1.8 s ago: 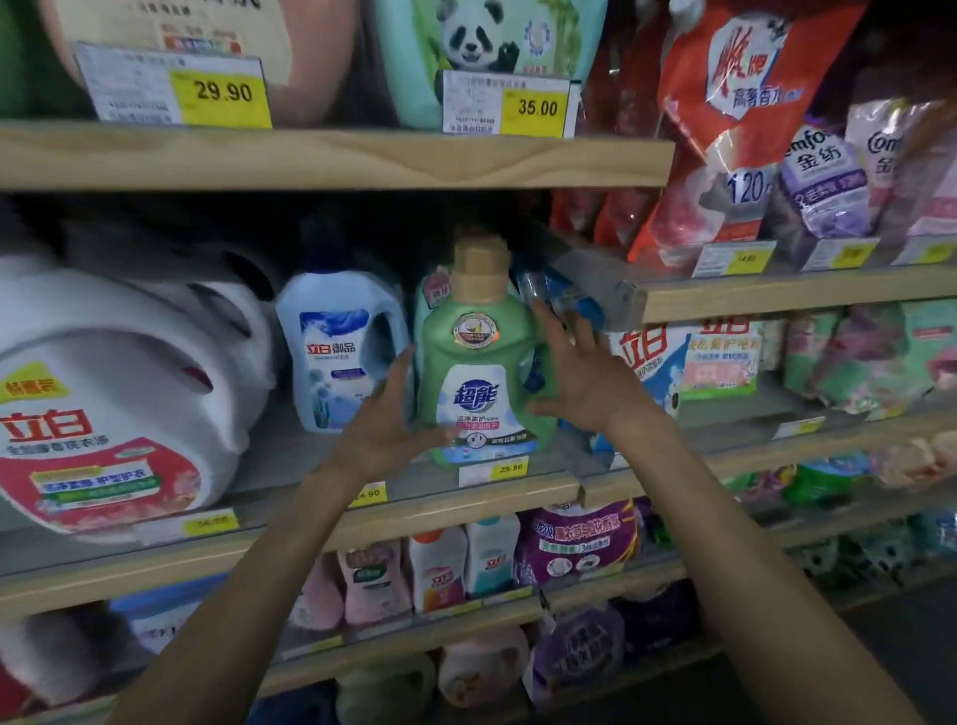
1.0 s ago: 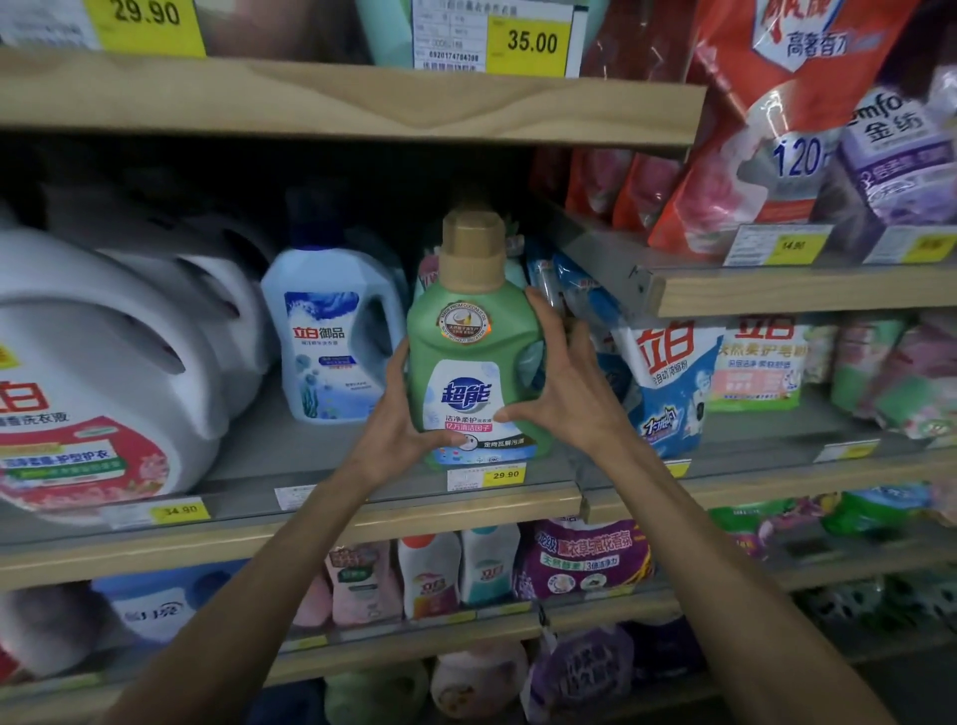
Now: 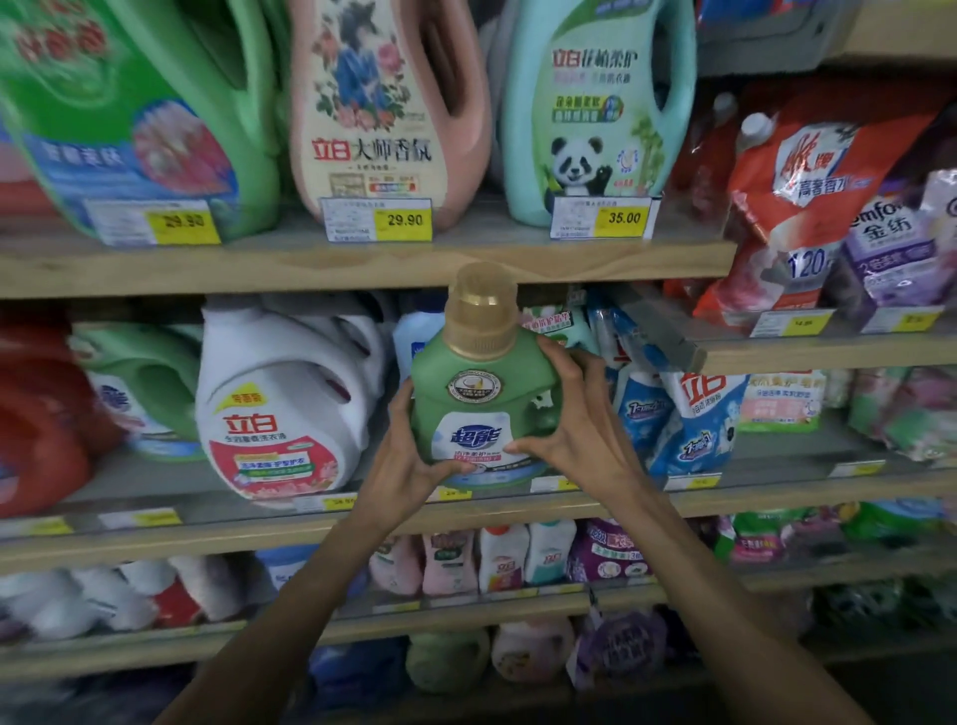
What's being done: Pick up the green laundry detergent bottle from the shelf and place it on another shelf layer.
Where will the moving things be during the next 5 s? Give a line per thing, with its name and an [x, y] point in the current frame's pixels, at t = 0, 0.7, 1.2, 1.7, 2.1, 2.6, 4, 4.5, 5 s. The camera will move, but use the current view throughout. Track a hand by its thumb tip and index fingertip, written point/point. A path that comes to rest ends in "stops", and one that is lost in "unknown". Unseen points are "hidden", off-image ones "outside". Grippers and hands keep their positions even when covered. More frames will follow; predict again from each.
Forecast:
green detergent bottle with gold cap: [481, 401] [344, 461] [84, 649] outside outside [14, 483] [126, 418] [128, 417] [118, 421]
left hand: [477, 468]/[415, 379] [329, 572]/[263, 427] outside outside outside outside [82, 480]/[63, 412] [81, 480]/[59, 407] [47, 475]/[47, 407]
right hand: [507, 456]/[542, 338] [369, 536]/[398, 358] outside/[168, 518] outside outside outside/[39, 388] [100, 461]/[131, 366] [100, 459]/[137, 364] [93, 458]/[123, 368]

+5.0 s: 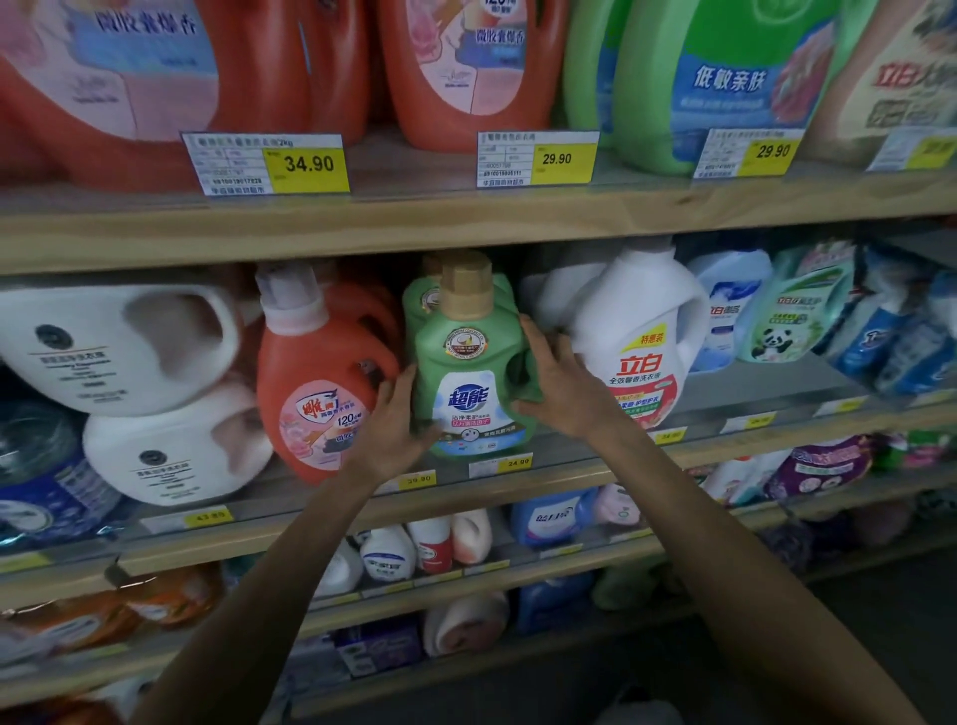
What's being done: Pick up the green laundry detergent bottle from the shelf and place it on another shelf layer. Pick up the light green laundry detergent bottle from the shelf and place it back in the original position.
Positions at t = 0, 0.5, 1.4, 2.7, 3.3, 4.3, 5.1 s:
left hand: [449, 428]/[414, 362] [432, 444]/[427, 402] [727, 510]/[682, 452] outside outside outside outside
right hand: [512, 407]/[527, 317] [537, 440]/[547, 390] [895, 580]/[875, 512] outside outside outside outside

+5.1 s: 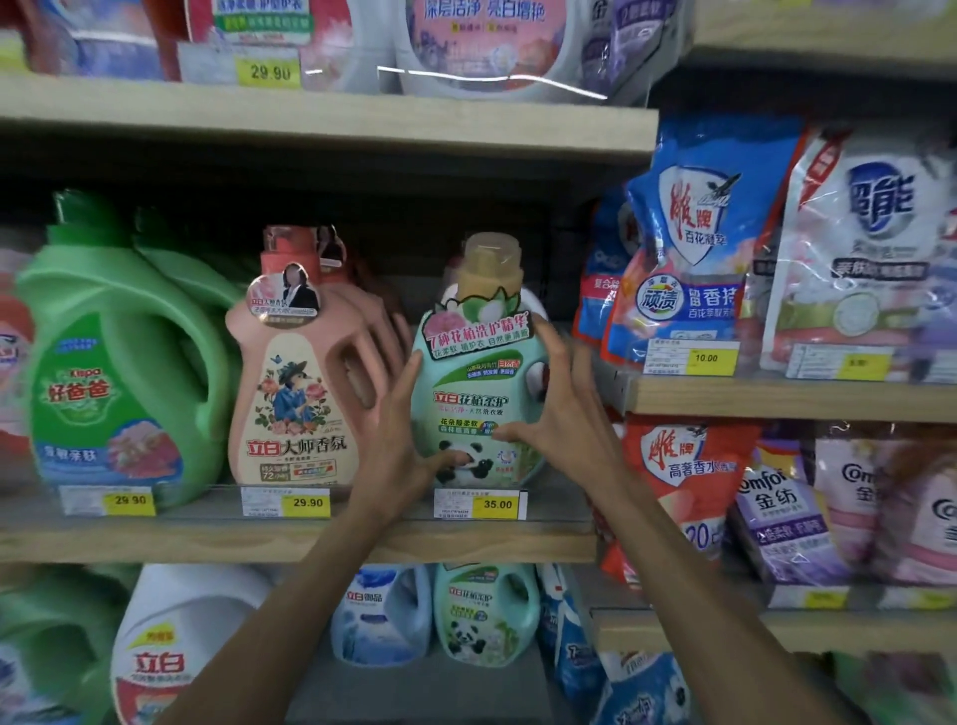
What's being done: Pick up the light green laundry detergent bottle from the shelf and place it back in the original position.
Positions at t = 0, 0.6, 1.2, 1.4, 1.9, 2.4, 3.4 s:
light green panda detergent bottle: [478, 381] [417, 402] [370, 721] outside outside [477, 637] [479, 626]
left hand: [480, 452]/[416, 350] [390, 520]/[304, 380] outside/[257, 708] outside outside/[378, 696] [461, 703]/[422, 595] [462, 689]/[428, 604]
right hand: [494, 441]/[536, 314] [432, 494]/[487, 312] outside/[430, 652] outside outside/[485, 666] [481, 672]/[511, 567] [484, 672]/[512, 584]

